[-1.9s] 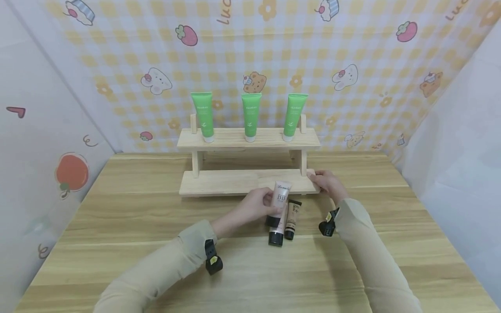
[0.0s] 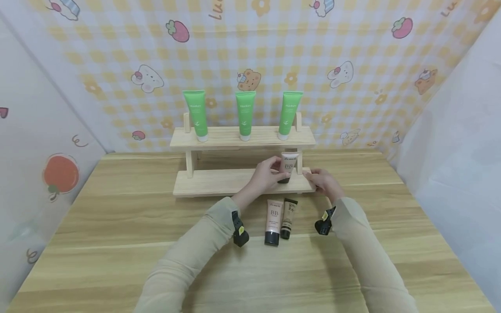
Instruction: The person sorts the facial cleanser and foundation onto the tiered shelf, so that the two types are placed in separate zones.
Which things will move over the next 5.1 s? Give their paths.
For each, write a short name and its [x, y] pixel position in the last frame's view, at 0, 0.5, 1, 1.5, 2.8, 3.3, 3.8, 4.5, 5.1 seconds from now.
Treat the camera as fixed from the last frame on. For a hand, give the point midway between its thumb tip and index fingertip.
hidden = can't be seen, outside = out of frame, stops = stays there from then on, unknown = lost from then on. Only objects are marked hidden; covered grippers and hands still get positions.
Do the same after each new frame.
pink BB cream tube: [274, 223] [274, 223] [274, 223] [274, 223] [274, 222] [274, 221] [274, 218] [267, 204] [255, 184]
left hand: [285, 168] [283, 173] [275, 175] [271, 191] [276, 223] [276, 228] [273, 225] [264, 209] [254, 188]

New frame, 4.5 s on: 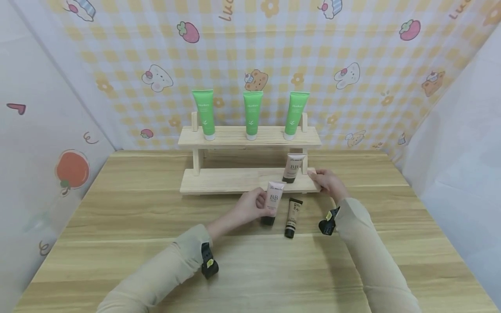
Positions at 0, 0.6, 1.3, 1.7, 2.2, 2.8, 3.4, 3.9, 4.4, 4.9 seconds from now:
pink BB cream tube: [272, 203] [262, 183] [253, 165] stops
left hand: [269, 208] [259, 187] [251, 168] [251, 168] [249, 172] [248, 183] [276, 203] [289, 211] [295, 221] [295, 229]

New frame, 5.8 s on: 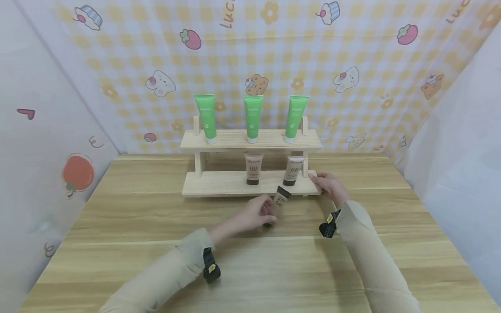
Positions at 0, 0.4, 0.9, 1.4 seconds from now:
slim beige and black foundation tube: [277, 205] [254, 193] [228, 176] [216, 169]
left hand: [273, 213] [251, 200] [227, 181] [212, 173]

